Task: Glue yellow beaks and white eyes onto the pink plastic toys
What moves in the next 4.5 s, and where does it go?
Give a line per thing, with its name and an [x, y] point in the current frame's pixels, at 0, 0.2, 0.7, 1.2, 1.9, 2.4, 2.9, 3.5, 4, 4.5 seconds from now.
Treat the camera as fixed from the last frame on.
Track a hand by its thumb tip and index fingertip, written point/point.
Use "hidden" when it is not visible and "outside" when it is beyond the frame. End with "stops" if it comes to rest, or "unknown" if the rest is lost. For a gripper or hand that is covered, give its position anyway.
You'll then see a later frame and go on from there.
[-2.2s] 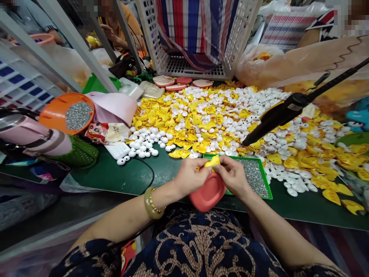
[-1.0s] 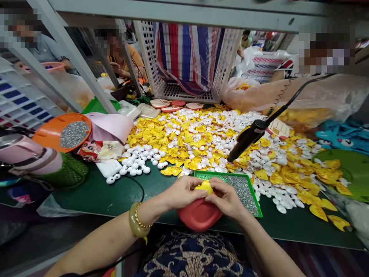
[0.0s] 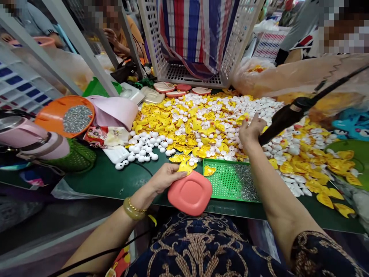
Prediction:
pink plastic toy body: [190, 193] [182, 193] [181, 199] [186, 185] [189, 173] [190, 166] [181, 170] [171, 180] [199, 193] [213, 195]
yellow plastic beak: [186, 168] [176, 170] [176, 175] [185, 168] [223, 176] [220, 181] [218, 181] [162, 163] [193, 172] [207, 170]
white plastic eye pair: hidden hidden hidden [195, 149] [226, 167] [222, 174] [218, 175] [161, 157] [190, 167] [206, 167]
left hand: [191, 174]/[189, 178] [182, 174]/[181, 177] [182, 180]/[179, 184] [189, 173]/[185, 179] [209, 174]/[230, 153] [208, 176]/[219, 161] [204, 178]/[212, 168] [169, 167]/[165, 163] [197, 177]/[194, 173] [212, 175]/[208, 176]
right hand: [237, 122]/[239, 114] [230, 132]/[228, 128] [162, 158]/[165, 152] [198, 150]/[193, 143] [224, 172]/[224, 160] [224, 177]/[218, 168] [222, 182]/[214, 172] [210, 171]/[209, 168] unknown

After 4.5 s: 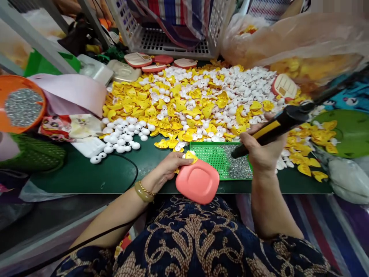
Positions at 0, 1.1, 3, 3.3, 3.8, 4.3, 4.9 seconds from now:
pink plastic toy body: [198, 182] [202, 177] [202, 178] [202, 181] [205, 181] stops
yellow plastic beak: [191, 157] [196, 154] [195, 154] [196, 158] stops
white plastic eye pair: [189, 153] [194, 150] [193, 151] [193, 154] stops
black electric screwdriver: hidden [231, 130] [223, 138] [236, 135] [232, 138] [239, 138] [228, 140]
left hand: [196, 161]/[192, 163] [202, 159]/[199, 158] [202, 155]/[194, 161] [202, 160]/[197, 164] [204, 162]/[201, 161] [204, 162]/[198, 165] [205, 161]/[196, 165]

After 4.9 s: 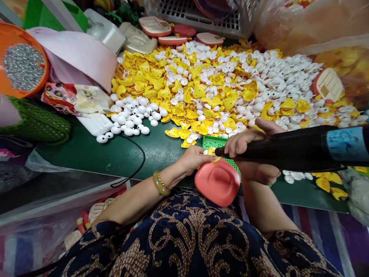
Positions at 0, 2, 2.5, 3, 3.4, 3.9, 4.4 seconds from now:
black electric screwdriver: [303, 149] [312, 93] stops
pink plastic toy body: hidden hidden hidden [228, 202] [179, 171] [195, 158] [192, 168]
yellow beak half-shell: hidden hidden hidden hidden hidden [223, 85] [220, 150]

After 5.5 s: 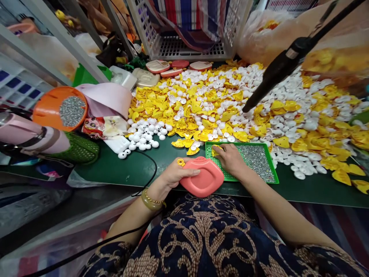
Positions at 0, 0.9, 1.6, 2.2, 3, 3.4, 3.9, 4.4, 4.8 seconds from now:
pink plastic toy body: [202, 176] [216, 185] [218, 187] [207, 186] [200, 181] [200, 183] [207, 186] [210, 186] [209, 187]
yellow beak half-shell: [216, 151] [222, 160] [221, 158] [208, 157] [197, 154] [198, 156] [204, 159] hidden hidden
yellow plastic beak: hidden hidden hidden hidden [224, 128] [226, 150] [224, 150] [210, 159] [210, 160]
left hand: [202, 173]/[204, 164] [217, 177]/[208, 177] [218, 175]/[213, 174] [204, 172]/[212, 159] [196, 164]/[197, 159] [196, 166]/[200, 160] [206, 170]/[209, 161] [215, 169]/[217, 158] [214, 170]/[217, 162]
right hand: [215, 154]/[212, 147] [228, 164]/[220, 171] [227, 162]/[225, 171] [212, 163]/[207, 165] [218, 126]/[219, 126] [219, 160]/[219, 158] [223, 152]/[219, 147] [217, 165]/[212, 155] [218, 165]/[209, 157]

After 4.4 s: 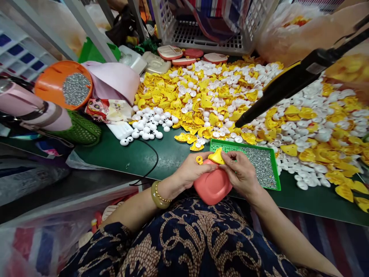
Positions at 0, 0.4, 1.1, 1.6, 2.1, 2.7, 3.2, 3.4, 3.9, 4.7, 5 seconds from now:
pink plastic toy body: [213, 184] [212, 185] [215, 187] [207, 193] [207, 182] [197, 184] [187, 178] [175, 177] [179, 178] [196, 184] [204, 187]
yellow plastic beak: [216, 157] [215, 158] [219, 158] [215, 168] [211, 165] [197, 161] [186, 155] [173, 154] [177, 156] [215, 185] [236, 204]
white plastic eye pair: hidden hidden hidden hidden hidden hidden hidden hidden hidden [229, 176] [241, 194]
left hand: [221, 168]/[223, 157] [219, 169]/[223, 161] [224, 170]/[227, 159] [215, 173]/[220, 170] [213, 172]/[218, 165] [202, 171]/[203, 167] [190, 164]/[191, 161] [176, 162]/[178, 159] [180, 163]/[183, 160] [214, 191]/[219, 169] [221, 200]/[240, 179]
right hand: [222, 163]/[220, 153] [223, 163]/[215, 154] [223, 165]/[225, 151] [215, 173]/[215, 171] [213, 173]/[213, 162] [208, 158]/[203, 150] [212, 118]/[210, 113] [239, 104]/[238, 101] [197, 113]/[198, 112] [232, 181]/[238, 169] [239, 195]/[243, 191]

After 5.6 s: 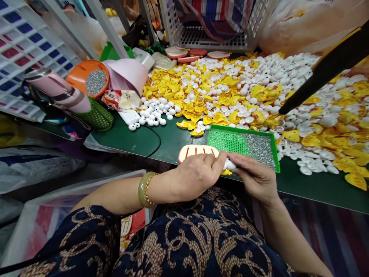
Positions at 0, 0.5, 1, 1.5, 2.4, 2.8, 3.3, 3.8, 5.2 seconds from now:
black electric screwdriver: [329, 69] [329, 69] [348, 79] outside [294, 116] [286, 110] [292, 99] [263, 97] [276, 98]
pink plastic toy body: [197, 154] [194, 154] [199, 168] [215, 179] [222, 168] [223, 165] [222, 164] [220, 167] [203, 145]
yellow plastic beak: [226, 172] [221, 167] [205, 147] [213, 151] [221, 146] [221, 144] [221, 144] [221, 142] [206, 122]
white plastic eye pair: [229, 164] [223, 159] [206, 140] [213, 147] [221, 141] [221, 139] [220, 139] [219, 139] [206, 117]
left hand: [212, 168]/[225, 152] [209, 165]/[221, 151] [210, 158]/[211, 150] [218, 158]/[216, 156] [226, 151]/[223, 150] [227, 149]/[224, 148] [226, 146]/[224, 148] [226, 145]/[216, 146] [207, 126]/[202, 129]
right hand: [231, 168]/[231, 160] [229, 167]/[229, 150] unknown

